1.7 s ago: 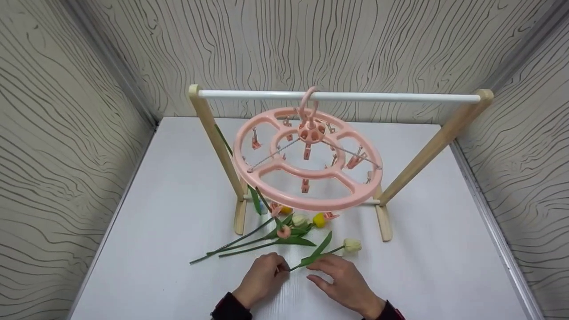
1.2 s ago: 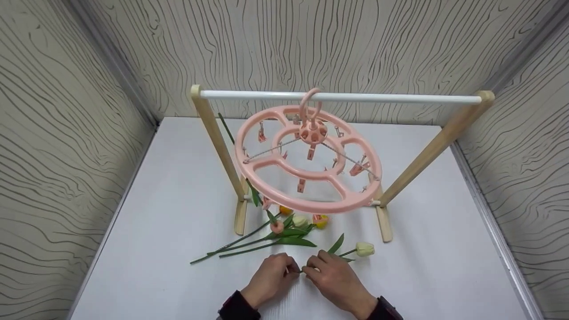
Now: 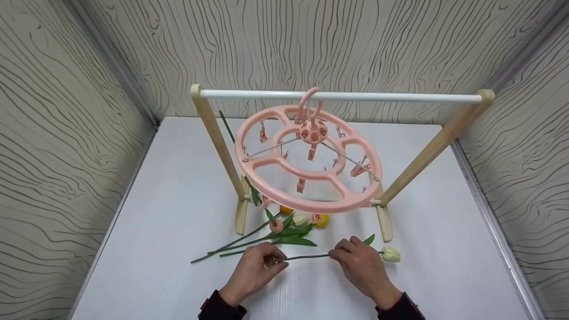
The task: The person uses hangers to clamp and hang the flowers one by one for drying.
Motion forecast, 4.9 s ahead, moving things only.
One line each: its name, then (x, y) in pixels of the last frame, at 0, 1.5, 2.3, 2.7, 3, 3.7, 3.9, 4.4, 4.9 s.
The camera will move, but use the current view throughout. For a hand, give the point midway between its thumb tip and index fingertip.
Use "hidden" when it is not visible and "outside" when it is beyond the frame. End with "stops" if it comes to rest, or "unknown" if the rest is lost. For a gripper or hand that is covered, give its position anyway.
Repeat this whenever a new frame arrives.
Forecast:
cream white tulip: (331, 255) (317, 251) (315, 249) (316, 246) (315, 242) stops
left hand: (295, 270) (316, 243) (316, 243) (318, 239) (318, 235) (318, 232) (319, 232) (318, 231) (314, 228)
right hand: (338, 265) (340, 237) (342, 211) (339, 215) (336, 219) (327, 224) (325, 224) stops

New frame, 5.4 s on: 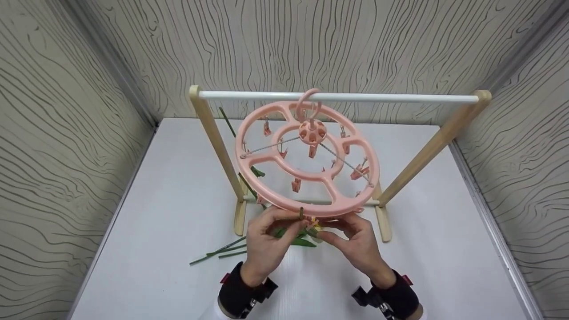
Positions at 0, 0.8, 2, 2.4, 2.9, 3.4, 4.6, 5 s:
yellow tulip: (296, 242) (296, 242) (280, 242) (280, 243) (282, 245) (290, 254) (320, 264) (320, 266)
left hand: (310, 227) (307, 229) (269, 257) (269, 260) (267, 258) (275, 263) (308, 272) (313, 272)
right hand: (327, 229) (336, 237) (345, 253) (346, 254) (346, 255) (340, 261) (320, 275) (325, 274)

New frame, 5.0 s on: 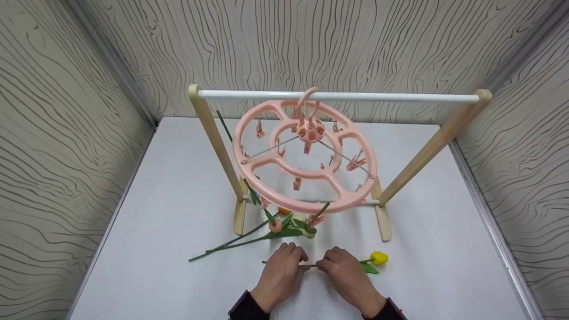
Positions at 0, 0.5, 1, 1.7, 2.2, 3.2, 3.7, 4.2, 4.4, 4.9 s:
yellow tulip: (320, 265) (331, 254) (329, 250) (323, 249) stops
left hand: (313, 271) (318, 272) (318, 249) (323, 243) stops
right hand: (325, 274) (338, 265) (334, 261) (327, 257) (339, 249) (367, 204) (359, 199) (359, 201) (359, 204) (357, 212)

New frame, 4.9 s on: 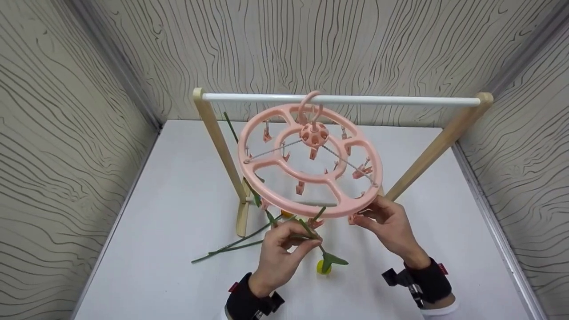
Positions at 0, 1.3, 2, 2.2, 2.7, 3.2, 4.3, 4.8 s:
pink round clip hanger: (311, 159) (312, 165) (314, 167) (313, 168) (312, 169) (312, 171) (310, 167) (309, 163)
left hand: (325, 245) (330, 258) (328, 252) (329, 249) (330, 245) (331, 243) stops
right hand: (360, 214) (351, 232) (347, 239) (343, 241) (336, 242) (333, 242) (332, 239) (336, 235)

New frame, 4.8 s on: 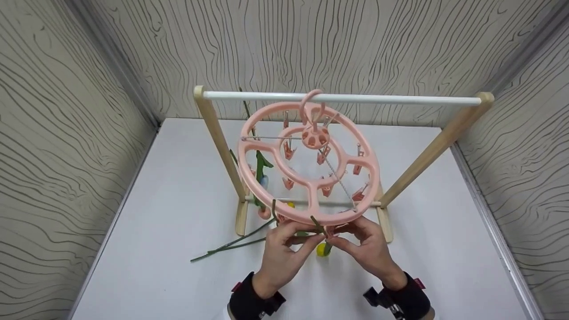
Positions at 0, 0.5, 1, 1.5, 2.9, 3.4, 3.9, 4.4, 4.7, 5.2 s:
yellow tulip: (326, 240) (328, 233) (330, 227) stops
cream white tulip: (260, 240) (260, 240) (260, 240) (260, 240) (269, 242) (273, 253) (284, 260) (281, 267) (281, 266) (288, 270)
orange tulip: (250, 234) (250, 234) (250, 234) (250, 234) (256, 235) (254, 239) (252, 241) stops
left hand: (330, 238) (321, 247) (296, 251) (270, 246) (262, 257) (265, 264) (269, 269) (269, 277) stops
right hand: (336, 234) (339, 230) (344, 228) (353, 233) (350, 251) (346, 253) (336, 261) (325, 267) (319, 271) (302, 276)

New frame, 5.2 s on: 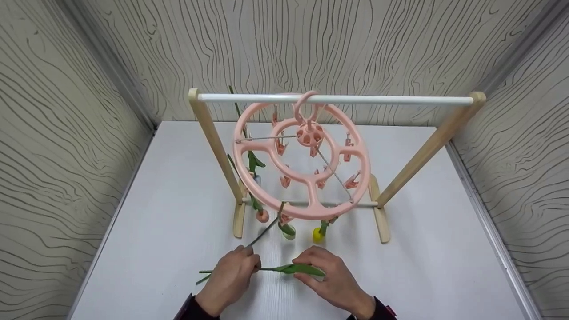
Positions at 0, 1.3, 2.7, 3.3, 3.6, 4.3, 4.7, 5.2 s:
cream white tulip: (273, 269) (296, 267) (316, 250) stops
left hand: (263, 277) (288, 273) (314, 250) stops
right hand: (299, 277) (303, 278) (323, 261) (319, 258) (330, 252) (374, 205) (373, 190) (368, 189)

